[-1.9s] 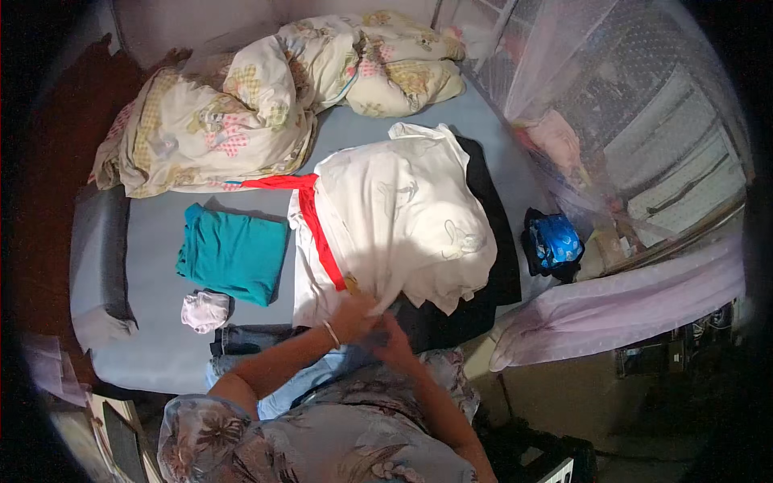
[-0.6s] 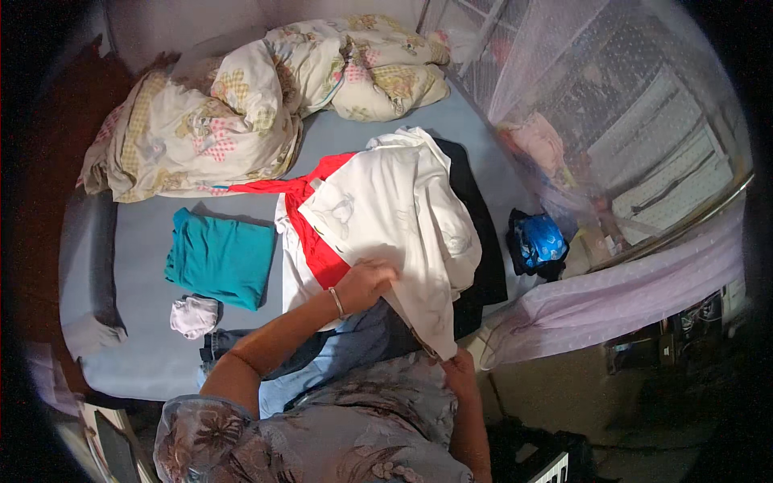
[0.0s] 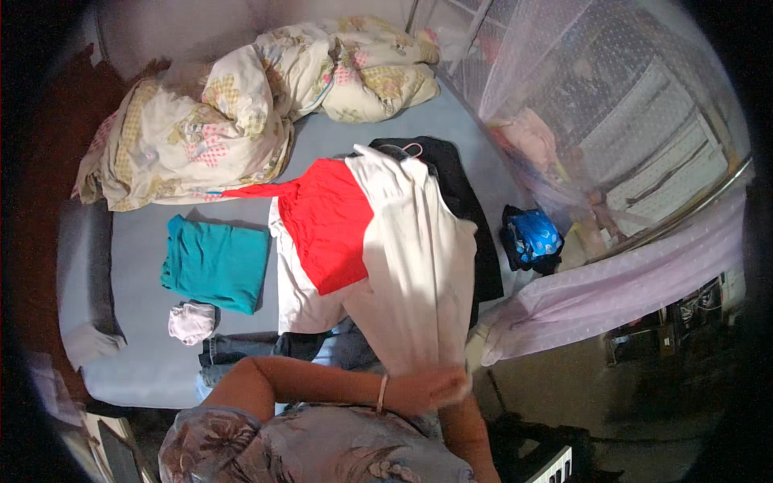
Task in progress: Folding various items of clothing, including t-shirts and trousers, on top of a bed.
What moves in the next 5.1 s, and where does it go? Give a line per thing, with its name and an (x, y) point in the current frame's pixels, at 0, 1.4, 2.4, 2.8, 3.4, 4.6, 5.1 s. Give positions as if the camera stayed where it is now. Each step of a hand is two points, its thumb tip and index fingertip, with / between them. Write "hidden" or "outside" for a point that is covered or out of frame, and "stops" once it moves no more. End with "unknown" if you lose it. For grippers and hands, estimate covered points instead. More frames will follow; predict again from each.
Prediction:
white cartoon duck t-shirt: (417, 260) (492, 380) (415, 337) (375, 332) (400, 307) (344, 250) (326, 246)
left hand: (456, 389)/(458, 383) (445, 370)/(455, 360) (307, 293)/(322, 273) (296, 255)/(310, 239) (312, 284)/(338, 275) (356, 370)/(364, 353) (197, 282)/(218, 297)
right hand: (428, 343)/(427, 333) (484, 406)/(487, 395) (460, 369)/(452, 356) (450, 369)/(437, 355) (455, 361)/(440, 343) (361, 366)/(353, 338) (372, 324)/(373, 305)

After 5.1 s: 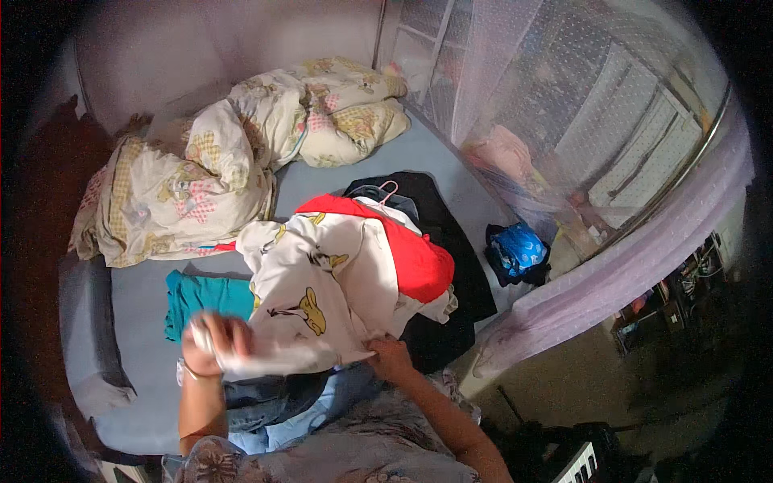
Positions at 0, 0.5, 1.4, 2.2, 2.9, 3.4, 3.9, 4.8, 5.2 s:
white cartoon duck t-shirt: (316, 290) (300, 125) (346, 283) (347, 286) (350, 289) (336, 191) (284, 297) (321, 343) (324, 335)
left hand: (203, 332)/(223, 344) (70, 111)/(86, 84) (265, 353)/(265, 348) (309, 368)/(300, 354) (247, 358)/(244, 334) (164, 140)/(166, 129) (117, 419)/(108, 404) (277, 327)/(277, 308) (344, 359)/(338, 332)
right hand: (372, 357)/(369, 339) (508, 153)/(520, 146) (448, 348)/(455, 338) (453, 343)/(453, 343) (457, 347)/(455, 339) (511, 177)/(512, 172) (574, 331)/(564, 323) (387, 379)/(390, 383) (419, 323)/(416, 326)

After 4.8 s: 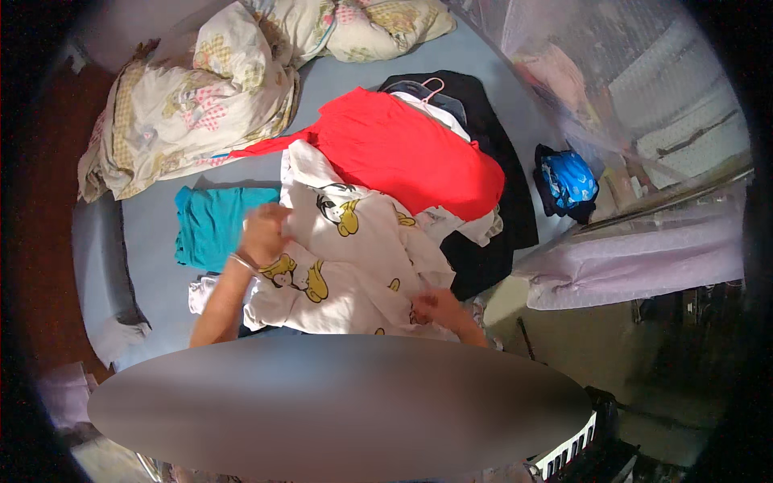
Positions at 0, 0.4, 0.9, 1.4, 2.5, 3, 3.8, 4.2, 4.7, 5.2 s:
white cartoon duck t-shirt: (344, 260) (349, 250) (346, 249) (363, 252) (365, 242) (347, 242) (343, 237) (338, 241) (348, 241) (348, 246)
left hand: (295, 242)/(296, 219) (369, 278)/(365, 247) (370, 275)/(366, 246) (354, 251)/(347, 223) (352, 156)/(346, 153) (383, 128)/(367, 96) (279, 257)/(276, 226) (268, 247)/(267, 239) (271, 217)/(250, 197) (272, 230)/(269, 226)
right hand: (415, 305)/(417, 309) (457, 243)/(453, 247) (440, 249)/(436, 247) (479, 238)/(490, 228) (403, 325)/(406, 296) (397, 332)/(403, 297) (409, 325)/(409, 299) (414, 314)/(414, 294) (463, 266)/(458, 259) (460, 293)/(465, 285)

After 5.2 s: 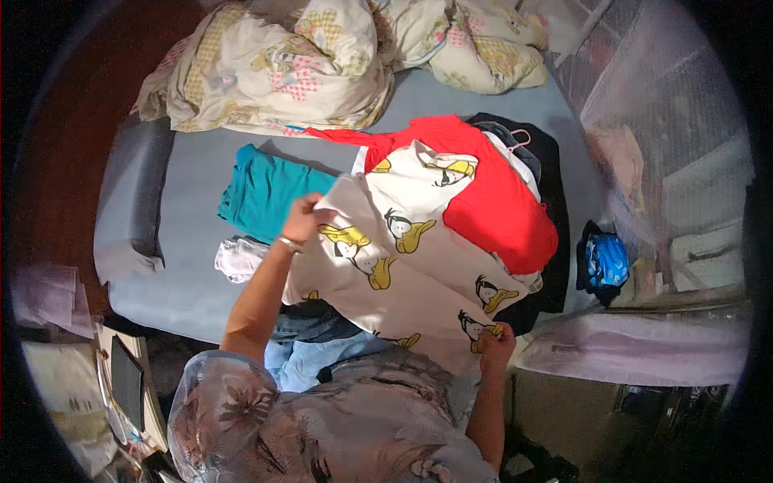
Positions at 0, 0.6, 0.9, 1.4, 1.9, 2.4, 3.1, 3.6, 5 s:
white cartoon duck t-shirt: (399, 260) (404, 264) (404, 262) (407, 295) (411, 271) (423, 263) (415, 107) (390, 276) (387, 274)
left hand: (331, 219)/(328, 214) (314, 251)/(313, 224) (327, 258)/(327, 244) (189, 307)/(181, 283) (344, 166)/(346, 158) (455, 169)/(455, 156) (257, 38)/(255, 21) (312, 348)/(318, 336) (297, 286)/(310, 261)
right hand: (483, 336)/(489, 330) (464, 366)/(466, 359) (460, 367)/(466, 364) (464, 439)/(465, 430) (502, 329)/(509, 321) (507, 300)/(515, 293) (596, 208)/(605, 193) (494, 331)/(488, 322) (359, 323)/(352, 315)

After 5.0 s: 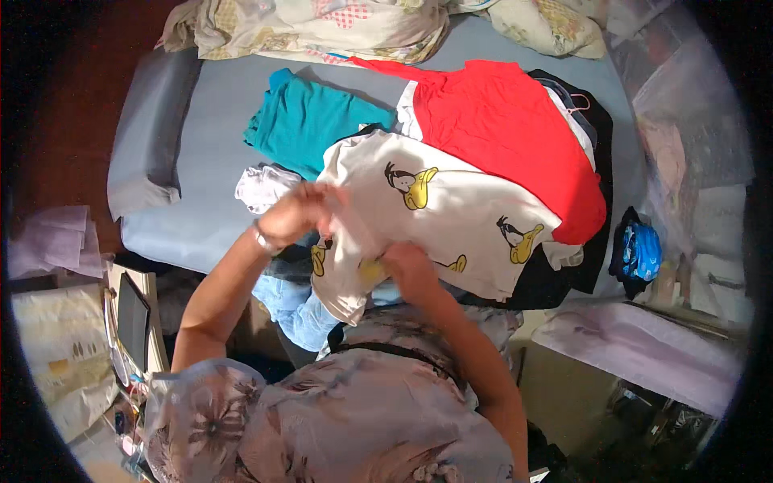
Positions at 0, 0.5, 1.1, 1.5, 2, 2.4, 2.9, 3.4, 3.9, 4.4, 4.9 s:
left hand: (327, 219)/(344, 193) (367, 186)/(367, 165) (341, 204)/(339, 192) (393, 246)/(398, 219) (328, 229)/(326, 219) (306, 268)/(312, 249) (299, 275)/(304, 266) (298, 214)/(303, 194) (356, 184)/(350, 168) (380, 168)/(388, 149) (393, 184)/(406, 179)
right hand: (389, 268)/(383, 259) (446, 222)/(445, 221) (393, 289)/(388, 283) (393, 290)/(388, 283) (393, 287)/(391, 281) (393, 286)/(394, 279) (370, 298)/(355, 282) (403, 266)/(406, 260) (426, 249)/(433, 244) (433, 249)/(434, 246) (429, 201)/(435, 188)

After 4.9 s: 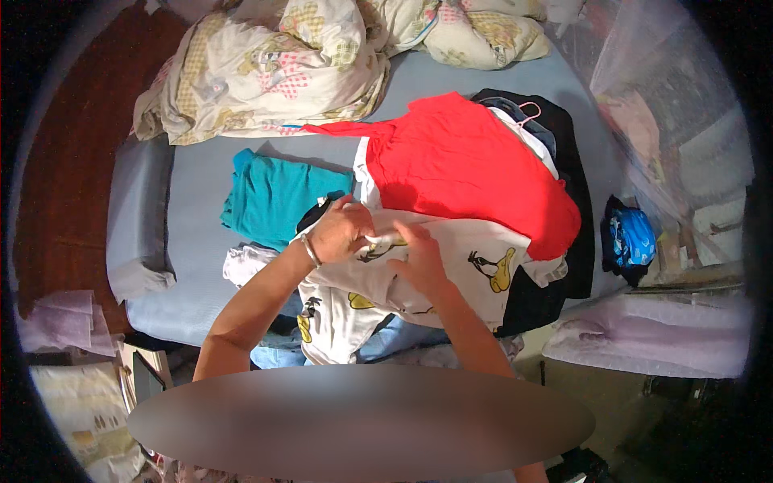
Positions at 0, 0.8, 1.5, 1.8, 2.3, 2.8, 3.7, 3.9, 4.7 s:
white cartoon duck t-shirt: (405, 272) (397, 269) (409, 263) (406, 264) (410, 262) (410, 260) (421, 260) (410, 261) (381, 200)
left hand: (360, 245)/(370, 238) (303, 328)/(319, 313) (322, 254)/(311, 234) (328, 256)/(322, 254) (316, 303)/(310, 288) (289, 248)/(285, 239) (342, 269)/(355, 250) (303, 285)/(306, 271) (143, 238)/(145, 214)
right hand: (396, 254)/(400, 240) (385, 340)/(376, 329) (399, 294)/(396, 292) (380, 297)/(394, 286) (368, 284)/(363, 253) (364, 277)/(366, 262) (369, 290)/(363, 272) (438, 329)/(442, 296) (601, 249)/(594, 222)

